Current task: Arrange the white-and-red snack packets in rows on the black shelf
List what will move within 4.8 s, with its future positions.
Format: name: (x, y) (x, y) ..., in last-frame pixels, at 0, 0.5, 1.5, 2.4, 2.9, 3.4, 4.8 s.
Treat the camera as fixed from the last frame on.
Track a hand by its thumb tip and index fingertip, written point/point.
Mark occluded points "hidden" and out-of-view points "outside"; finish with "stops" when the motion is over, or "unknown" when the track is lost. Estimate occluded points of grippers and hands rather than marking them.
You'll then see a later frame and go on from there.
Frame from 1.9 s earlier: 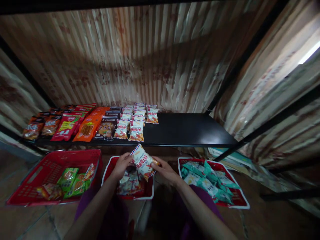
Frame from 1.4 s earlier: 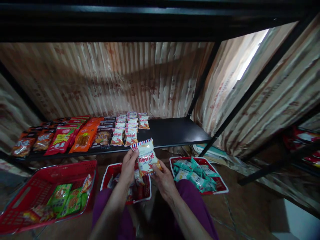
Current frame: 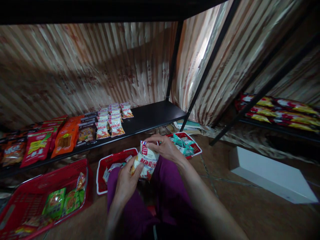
white-and-red snack packet: (147, 160) (146, 161) (132, 151) (136, 152) (138, 151) (138, 151) (139, 161)
left hand: (142, 165)/(141, 157) (139, 164)/(139, 159) (118, 144)/(118, 152) (121, 143)/(121, 148) (133, 148)/(133, 148) (128, 147)/(128, 145) (125, 148)/(124, 149)
right hand: (147, 144)/(145, 142) (142, 141)/(141, 145) (143, 160)/(143, 160) (144, 160)/(145, 157) (142, 160)/(142, 159) (144, 159)/(147, 158) (155, 156)/(157, 157)

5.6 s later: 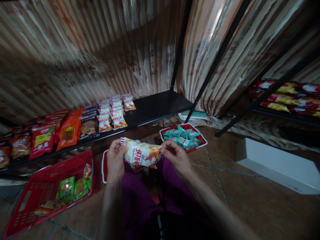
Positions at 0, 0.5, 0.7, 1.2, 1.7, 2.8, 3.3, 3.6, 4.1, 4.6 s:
white-and-red snack packet: (142, 153) (144, 155) (144, 153) (140, 145) (139, 147) (138, 151) (138, 149) (139, 153) (141, 152) (141, 147)
left hand: (127, 142)/(125, 142) (130, 142)/(127, 144) (128, 143)/(126, 143) (121, 143)/(122, 141) (124, 143)/(123, 143) (123, 141)/(121, 141) (126, 141)/(125, 141) (129, 143)/(128, 142) (126, 141)/(126, 143) (132, 144)/(132, 142)
right hand: (161, 149)/(163, 148) (162, 146)/(164, 146) (162, 147)/(164, 146) (160, 153)/(159, 152) (155, 165)/(148, 164) (149, 160)/(147, 158) (150, 159)/(148, 158) (152, 160)/(148, 158) (153, 158)/(150, 157) (154, 155)/(151, 153)

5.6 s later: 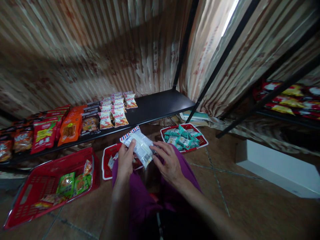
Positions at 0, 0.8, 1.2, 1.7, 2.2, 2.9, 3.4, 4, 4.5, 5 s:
white-and-red snack packet: (139, 146) (139, 147) (143, 144) (151, 139) (149, 138) (144, 144) (148, 146) (153, 139) (147, 130) (142, 119)
left hand: (136, 140)/(134, 139) (134, 139)/(134, 140) (136, 139)/(137, 141) (140, 142)/(139, 139) (148, 145)/(143, 139) (140, 142)/(141, 140) (147, 145)/(145, 140) (151, 143)/(149, 140) (145, 133)/(143, 132) (140, 123)/(138, 123)
right hand: (155, 155)/(150, 147) (146, 169)/(144, 152) (153, 159)/(149, 145) (162, 147)/(156, 145) (162, 145)/(158, 145) (159, 150)/(156, 145) (157, 151)/(156, 147) (160, 143)/(159, 143) (154, 134)/(153, 133) (147, 123)/(148, 122)

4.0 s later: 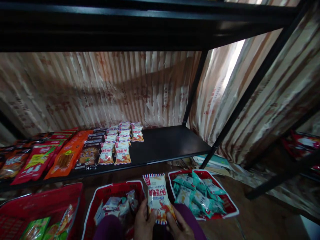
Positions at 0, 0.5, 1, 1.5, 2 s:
white-and-red snack packet: (158, 197) (151, 179) (146, 160) (142, 146) (139, 140)
left hand: (155, 208)/(153, 197) (149, 186)/(145, 182) (144, 166)/(141, 163) (141, 150)/(137, 147) (139, 147)/(134, 142)
right hand: (169, 211)/(166, 205) (160, 190)/(158, 184) (152, 168)/(153, 165) (147, 152)/(148, 149) (144, 147)/(144, 143)

